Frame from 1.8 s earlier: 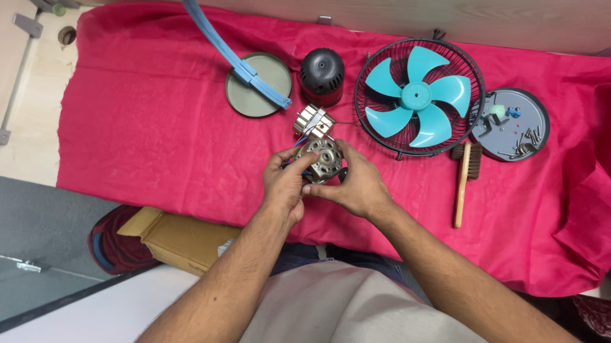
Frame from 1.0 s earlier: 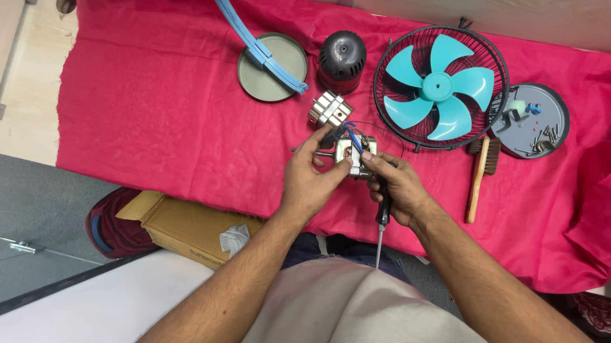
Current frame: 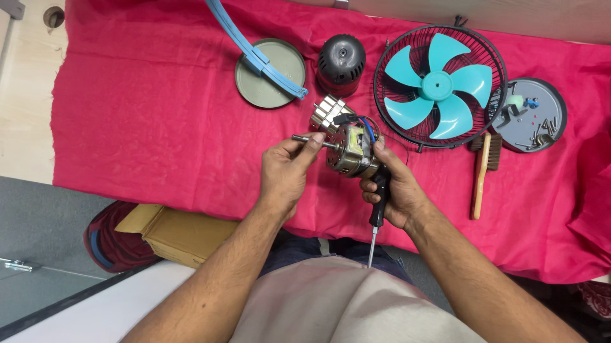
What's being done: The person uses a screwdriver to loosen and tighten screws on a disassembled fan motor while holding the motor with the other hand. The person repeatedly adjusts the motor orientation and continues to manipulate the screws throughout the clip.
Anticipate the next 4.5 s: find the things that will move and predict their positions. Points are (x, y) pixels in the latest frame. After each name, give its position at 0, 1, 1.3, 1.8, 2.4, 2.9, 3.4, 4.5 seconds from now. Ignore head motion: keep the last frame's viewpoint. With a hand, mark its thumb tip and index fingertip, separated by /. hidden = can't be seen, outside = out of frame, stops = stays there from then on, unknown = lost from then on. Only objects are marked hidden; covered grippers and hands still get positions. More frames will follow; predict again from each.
metal fan motor with blue and red wires: (354, 152) (344, 155) (340, 157) (323, 152) (341, 154) (343, 154) (320, 124) (323, 136)
black-handled screwdriver: (377, 215) (369, 212) (382, 208) (360, 191) (363, 204) (378, 201) (376, 180) (371, 174)
left hand: (315, 137)/(320, 137) (336, 157)/(333, 131) (335, 163)/(327, 130) (326, 154)/(314, 123) (333, 156)/(326, 126) (330, 150)/(336, 133) (286, 119)/(326, 111) (279, 132)/(345, 114)
right hand: (378, 143)/(365, 158) (353, 159)/(350, 154) (351, 161)/(353, 142) (359, 141)/(349, 137) (346, 154)/(343, 142) (350, 159)/(347, 147) (347, 143)/(345, 115) (327, 172)/(370, 116)

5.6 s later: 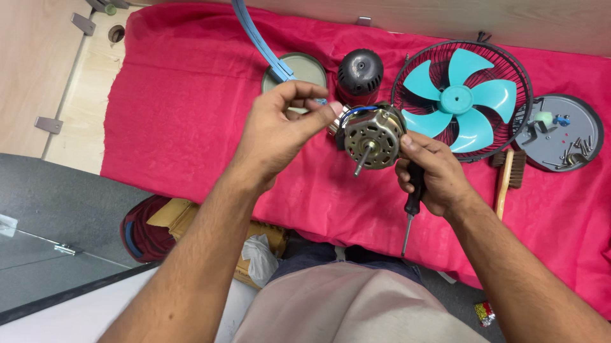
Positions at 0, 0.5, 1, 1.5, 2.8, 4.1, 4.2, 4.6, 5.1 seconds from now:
metal fan motor with blue and red wires: (372, 136) (334, 155) (325, 160) (332, 159) (340, 155) (338, 153) (337, 153) (332, 155) (317, 149)
black-handled screwdriver: (412, 205) (412, 200) (416, 162) (401, 148) (409, 147) (401, 151) (404, 151) (399, 153) (375, 153)
left hand: (342, 114)/(327, 93) (343, 152)/(340, 141) (338, 159)/(322, 134) (346, 161)/(333, 130) (358, 157)/(340, 125) (355, 156)/(329, 127) (354, 156)/(328, 127) (350, 158)/(327, 128) (334, 154)/(315, 126)
right hand: (405, 136)/(395, 147) (393, 134)/(394, 145) (469, 146)/(444, 157) (447, 134)/(432, 141) (450, 137)/(435, 146) (427, 151)/(427, 162) (419, 160)/(423, 152) (411, 167)/(411, 156) (402, 142)/(399, 168)

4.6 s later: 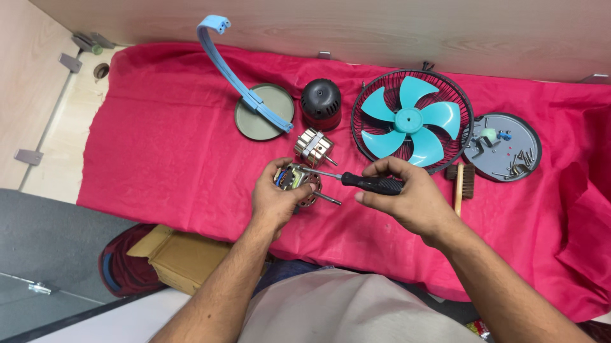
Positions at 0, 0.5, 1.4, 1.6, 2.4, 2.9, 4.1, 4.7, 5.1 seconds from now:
metal fan motor with blue and red wires: (297, 184) (283, 179) (272, 180) (271, 179) (275, 182) (280, 186) (295, 193) stops
black-handled screwdriver: (351, 180) (331, 181) (315, 186) (313, 186) (323, 185) (327, 193) (344, 204) (346, 191) (338, 193)
left hand: (313, 187)/(292, 160) (298, 183)/(281, 158) (286, 186)/(273, 160) (285, 184)/(271, 159) (289, 187)/(273, 163) (294, 191)/(276, 166) (309, 196)/(291, 173) (308, 197)/(290, 173) (304, 196)/(290, 173)
right hand: (361, 192)/(365, 182) (352, 170)/(356, 194) (321, 202)/(330, 187) (323, 195)/(327, 193) (345, 178)/(342, 185) (337, 205)/(341, 198) (360, 207)/(355, 210) (364, 186)/(362, 196) (357, 185)/(353, 191)

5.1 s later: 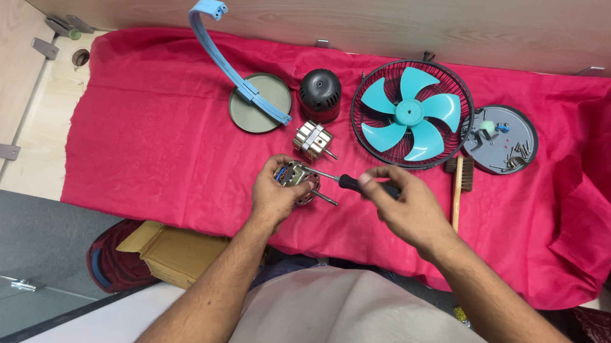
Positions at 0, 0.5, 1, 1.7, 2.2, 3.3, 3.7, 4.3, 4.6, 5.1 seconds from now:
metal fan motor with blue and red wires: (296, 182) (291, 182) (289, 176) (288, 172) (286, 170) (286, 154) (286, 155) (285, 154) stops
left hand: (309, 186)/(293, 162) (305, 186)/(290, 161) (304, 182)/(289, 157) (301, 178)/(285, 154) (303, 176)/(286, 152) (301, 163)/(281, 134) (302, 163)/(281, 136) (302, 162)/(281, 135) (301, 162)/(280, 135) (298, 160)/(276, 134)
right hand: (369, 174)/(362, 180) (373, 181)/(362, 188) (359, 197)/(358, 186) (356, 198)/(360, 183) (370, 181)/(358, 204) (374, 191)/(354, 211) (364, 195)/(358, 205) (371, 188)/(355, 197) (373, 179)/(361, 193) (356, 193)/(348, 205)

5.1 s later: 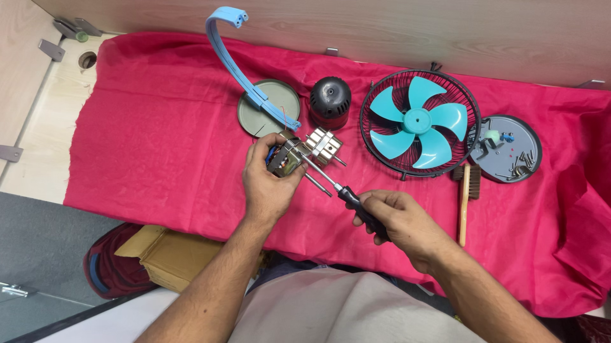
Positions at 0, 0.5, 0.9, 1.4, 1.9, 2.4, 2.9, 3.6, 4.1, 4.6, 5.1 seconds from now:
metal fan motor with blue and red wires: (287, 157) (288, 158) (292, 157) (298, 158) (295, 156) (297, 161) (298, 156) (307, 161) (303, 161) (299, 159) (296, 158)
black-handled screwdriver: (347, 195) (344, 205) (348, 206) (351, 204) (355, 201) (357, 205) (352, 208) (361, 211) (360, 211) (359, 207) (357, 204)
left hand: (303, 165)/(282, 139) (306, 166)/(284, 139) (310, 167)/(291, 138) (316, 167)/(295, 135) (314, 166)/(297, 136) (316, 172)/(299, 140) (318, 165)/(298, 134) (324, 172)/(311, 139) (323, 171)/(307, 139) (319, 169)/(301, 138) (315, 168)/(296, 139)
right hand: (361, 198)/(352, 211) (351, 217)/(343, 217) (358, 207)/(342, 219) (367, 209)/(348, 207) (378, 209)/(361, 216) (371, 218)/(360, 212) (358, 223)/(355, 216) (355, 223)/(353, 224) (356, 227)/(357, 218) (360, 225)/(358, 200) (363, 221)/(355, 203)

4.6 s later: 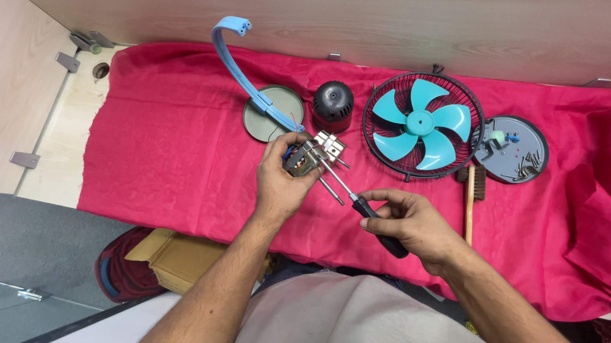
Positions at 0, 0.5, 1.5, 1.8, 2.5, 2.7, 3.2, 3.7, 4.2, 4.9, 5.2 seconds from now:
metal fan motor with blue and red wires: (303, 158) (300, 157) (297, 156) (305, 158) (318, 171) (319, 171) (301, 155) (294, 150) (295, 150) (298, 153) (306, 156)
black-handled screwdriver: (362, 206) (359, 203) (361, 199) (388, 171) (348, 153) (347, 151) (356, 172) (360, 184) (362, 185) (365, 191) (371, 195)
left hand: (322, 168)/(304, 138) (318, 168)/(300, 139) (316, 164)/(295, 139) (322, 166)/(302, 138) (336, 179)/(322, 148) (337, 178)/(321, 148) (320, 162)/(299, 134) (313, 157)/(294, 131) (312, 158)/(295, 132) (319, 160)/(297, 134) (328, 164)/(307, 138)
right hand: (363, 223)/(361, 199) (366, 218)/(358, 202) (362, 216)/(365, 202) (365, 180)/(365, 176) (335, 167)/(347, 175) (336, 168)/(350, 171) (355, 191)/(349, 172) (377, 190)/(364, 185) (381, 189)/(366, 192) (391, 190)/(375, 197) (398, 195)/(382, 202)

